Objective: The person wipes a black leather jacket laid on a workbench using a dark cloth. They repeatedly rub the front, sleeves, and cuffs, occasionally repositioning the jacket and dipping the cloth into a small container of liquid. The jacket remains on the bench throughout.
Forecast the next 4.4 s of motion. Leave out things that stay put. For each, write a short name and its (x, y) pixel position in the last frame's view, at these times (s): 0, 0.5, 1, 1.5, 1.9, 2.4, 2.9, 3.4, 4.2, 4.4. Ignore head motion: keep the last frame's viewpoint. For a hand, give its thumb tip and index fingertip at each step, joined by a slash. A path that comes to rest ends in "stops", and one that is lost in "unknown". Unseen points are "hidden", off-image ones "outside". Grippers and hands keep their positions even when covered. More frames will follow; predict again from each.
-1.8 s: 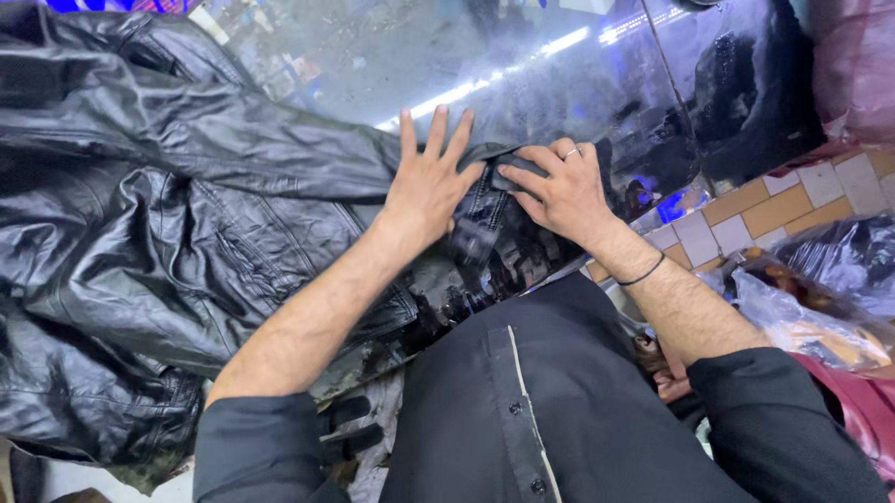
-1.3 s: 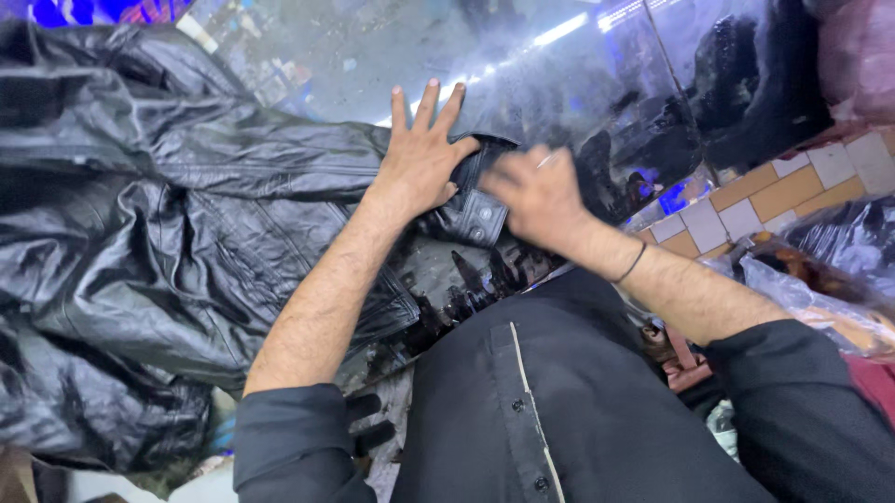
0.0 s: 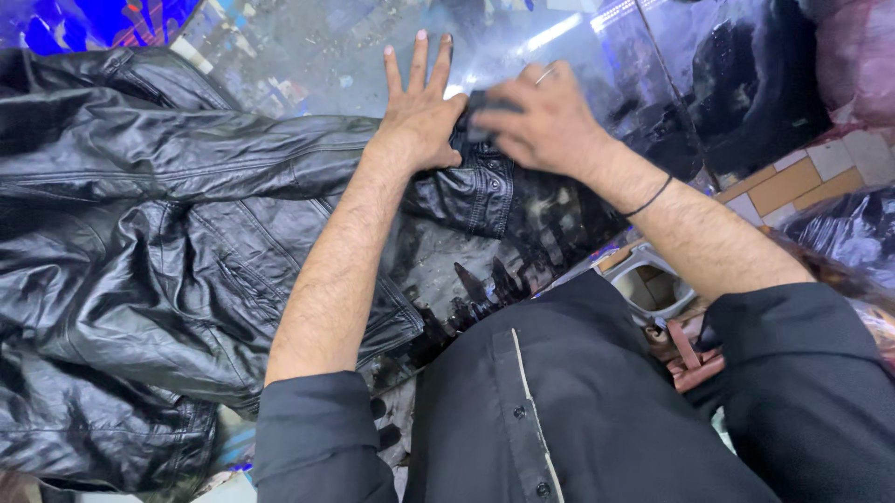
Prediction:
black leather jacket: (175, 245) (171, 235) (157, 228) (145, 221) (144, 218) (157, 213) (170, 210) (171, 229) (164, 217) (158, 221)
dark wiping cloth pad: (492, 109) (527, 116) (519, 112) (577, 92) (515, 141) (578, 137) (584, 173) (562, 117) (491, 159) (492, 149)
left hand: (451, 165)/(460, 111) (452, 163)/(459, 113) (453, 161)/(456, 117) (457, 146)/(454, 111) (468, 168)/(459, 151) (457, 181)/(449, 153) (446, 228)/(451, 204) (422, 210)/(407, 198) (423, 222)/(413, 208) (423, 224)/(412, 211)
right hand: (507, 133)/(485, 117) (531, 141)/(515, 122) (515, 131)/(497, 111) (549, 114)/(554, 86) (512, 162)/(506, 130) (563, 164)/(564, 137) (583, 185)/(591, 153) (533, 148)/(547, 117) (490, 191)/(502, 160) (491, 171)/(499, 140)

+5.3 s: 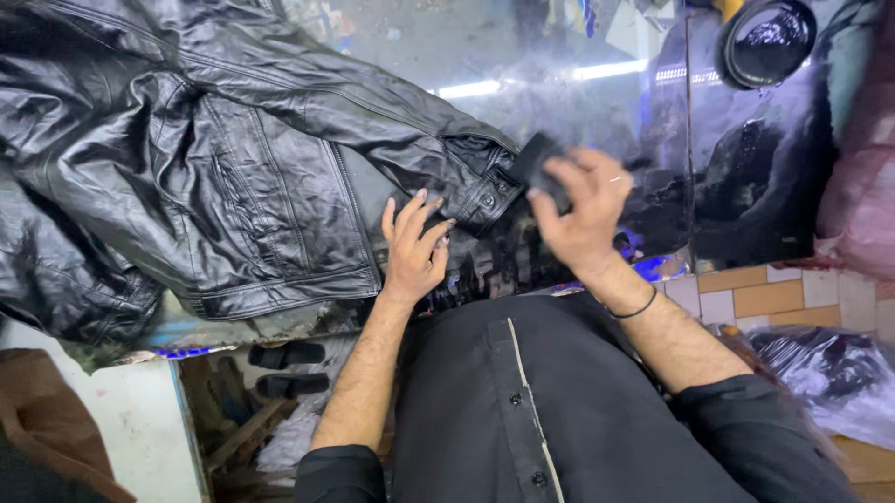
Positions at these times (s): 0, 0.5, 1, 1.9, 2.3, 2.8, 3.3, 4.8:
black leather jacket: (182, 140) (184, 167) (184, 167) (93, 106) outside outside outside (206, 188)
dark wiping cloth pad: (543, 168) (661, 165) (284, 417) stops
left hand: (441, 238)/(449, 221) (408, 268)/(405, 251) (37, 347)/outside outside/(16, 307) outside outside (314, 386)/(328, 374) (376, 346)/(387, 328)
right hand: (537, 190)/(551, 161) (675, 171)/(703, 140) (407, 224)/(396, 198) outside outside (259, 371)/(249, 337) (497, 347)/(492, 301) (546, 316)/(552, 308)

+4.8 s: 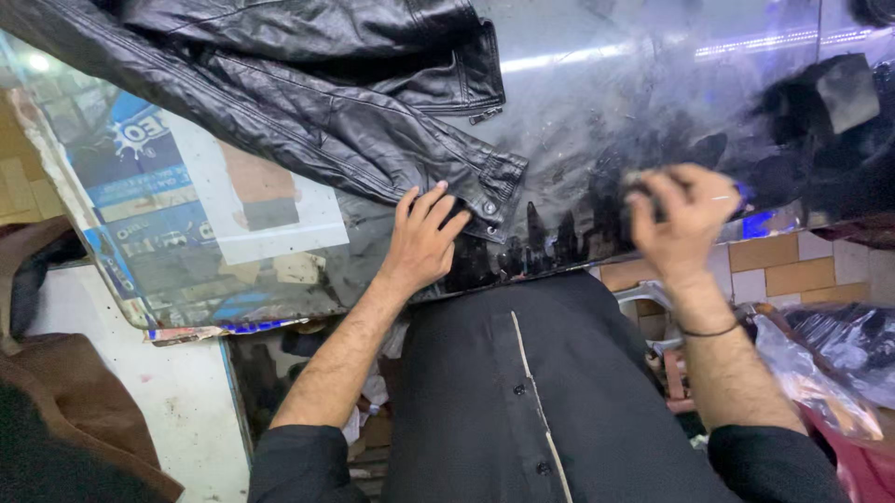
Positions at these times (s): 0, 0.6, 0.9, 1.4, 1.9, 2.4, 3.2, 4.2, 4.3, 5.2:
black leather jacket: (294, 63) (317, 79) (349, 84) (368, 87) (358, 84) (320, 78) (306, 97) (313, 106) (310, 106) (293, 92)
dark wiping cloth pad: (839, 95) (883, 108) outside outside outside (870, 147) (487, 223) (452, 242) (472, 230) (490, 209)
left hand: (451, 237)/(466, 213) (458, 229)/(440, 195) (459, 233)/(439, 202) (460, 235)/(441, 207) (459, 233)/(443, 213) (472, 211)/(468, 191) (453, 222)/(459, 200) stops
right hand: (633, 197)/(644, 181) (837, 125)/(875, 94) outside (878, 149)/(890, 123) (879, 151)/(884, 123) (865, 168)/(872, 144) (499, 235)/(486, 216) (473, 250)/(461, 230) (474, 242)/(466, 222) (500, 226)/(486, 207)

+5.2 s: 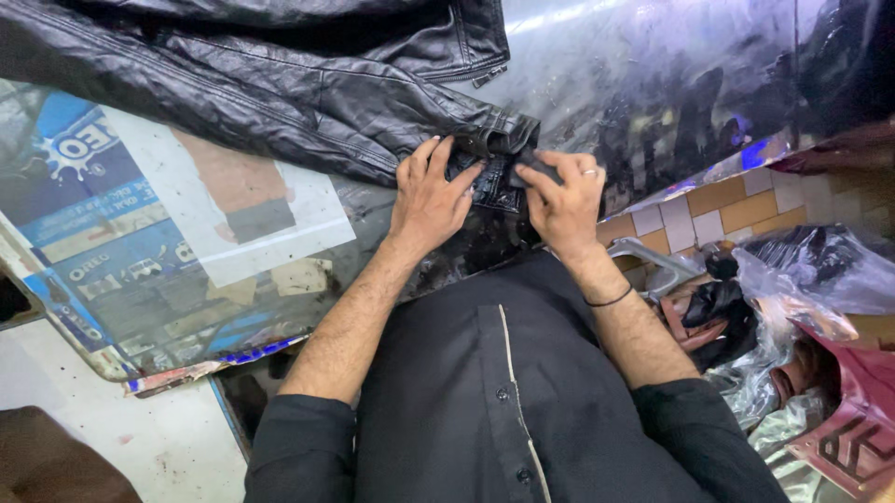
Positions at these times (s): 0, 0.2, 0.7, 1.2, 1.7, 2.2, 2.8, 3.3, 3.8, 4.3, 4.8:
black leather jacket: (280, 63) (271, 58) (237, 16) outside (223, 26) (263, 49) (300, 72) (271, 68) (267, 54) (265, 47) (276, 55)
dark wiping cloth pad: (533, 169) (531, 163) (535, 186) (543, 133) (554, 192) (538, 178) (520, 168) (520, 166) (508, 213) (525, 205) (566, 181)
left hand: (466, 194)/(478, 166) (467, 192)/(479, 164) (496, 129)/(521, 99) (495, 163)/(499, 112) (481, 168)/(500, 126) (460, 203)/(485, 162) (469, 175)/(498, 154) (476, 172)/(497, 152) (479, 141)/(497, 121) (492, 121)/(511, 101) (496, 151)/(502, 119)
right hand: (526, 191)/(514, 172) (530, 179)/(516, 161) (525, 203)/(521, 178) (541, 158)/(531, 135) (538, 209)/(538, 182) (525, 205)/(519, 180) (522, 194)/(504, 181) (513, 199)/(495, 185) (520, 238)/(494, 215) (521, 230)/(508, 201) (546, 191)/(550, 167)

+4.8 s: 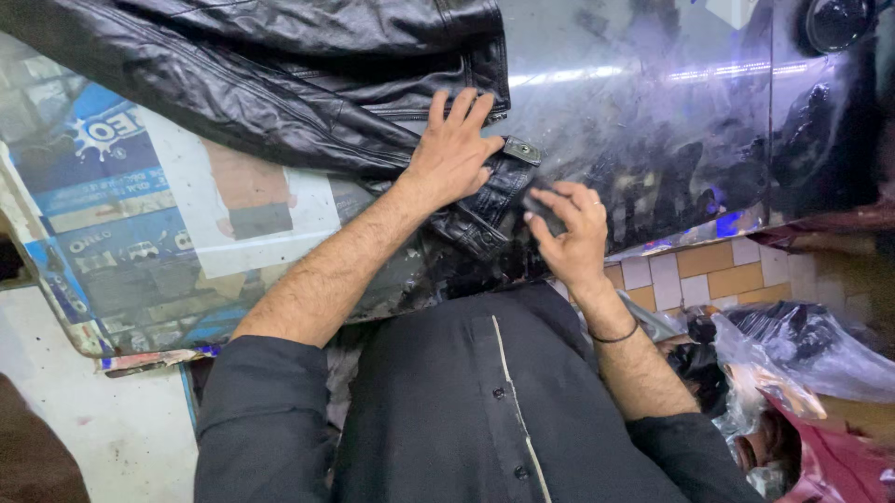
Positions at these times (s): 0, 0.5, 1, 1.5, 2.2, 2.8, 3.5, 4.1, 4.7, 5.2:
black leather jacket: (287, 63) (300, 71) (280, 61) (264, 42) (264, 50) (291, 74) (280, 84) (269, 69) (273, 65) (274, 48)
dark wiping cloth pad: (545, 210) (501, 201) (539, 153) (505, 202) (525, 237) (506, 189) (526, 194) (525, 165) (541, 182) (549, 147)
left hand: (484, 175)/(493, 146) (465, 181)/(497, 143) (462, 187)/(495, 138) (462, 182)/(490, 142) (469, 203)/(490, 175) (470, 195)/(490, 151) (468, 188)/(482, 139) (470, 192)/(480, 139) (471, 193)/(482, 141) (480, 189)/(485, 139)
right hand: (526, 217)/(531, 194) (502, 202)/(487, 184) (533, 188)/(519, 171) (514, 211)/(495, 194) (511, 245)/(516, 220) (505, 203)/(495, 181) (524, 212)/(511, 192) (525, 177)/(519, 154) (525, 207)/(523, 182) (536, 175)/(547, 148)

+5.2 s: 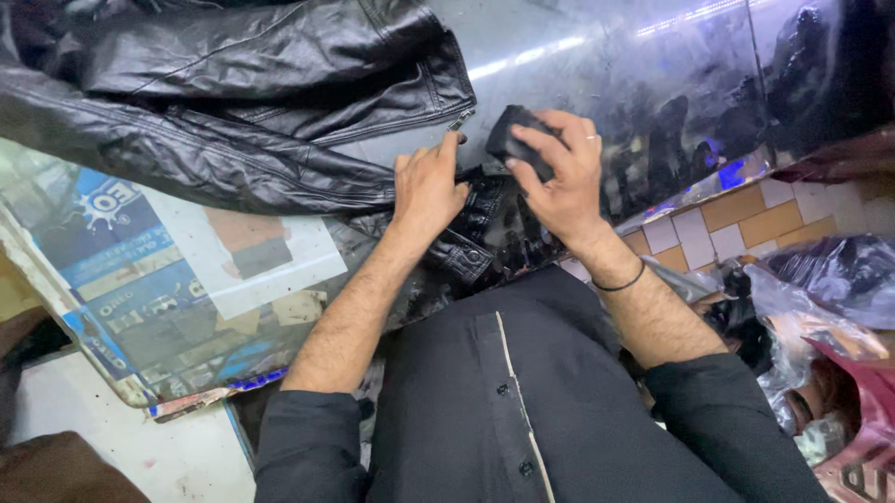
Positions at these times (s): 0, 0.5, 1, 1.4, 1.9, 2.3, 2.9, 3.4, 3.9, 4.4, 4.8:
black leather jacket: (238, 91) (256, 96) (237, 104) (220, 93) (250, 79) (266, 78) (295, 65) (265, 77) (249, 83) (303, 81) (322, 89)
dark wiping cloth pad: (519, 137) (517, 181) (540, 174) (535, 173) (723, 96) (785, 104) (698, 163) (553, 230) (544, 213) (705, 122) (845, 72)
left hand: (464, 189)/(459, 139) (465, 183)/(464, 137) (479, 189)/(475, 154) (482, 189)/(473, 154) (483, 213)/(480, 199) (506, 248)/(498, 227) (486, 214)/(474, 194) (475, 200)/(462, 187) (471, 207)/(460, 193) (465, 244)/(458, 208) (466, 293)/(484, 278)
right hand: (512, 167)/(516, 138) (524, 203)/(511, 185) (529, 192)/(537, 169) (534, 191)/(544, 167) (700, 118)/(722, 95) (770, 117)/(787, 95) (674, 168)/(698, 150) (538, 251)/(544, 226) (528, 229)/(541, 203) (694, 148)/(711, 131) (832, 81)/(848, 61)

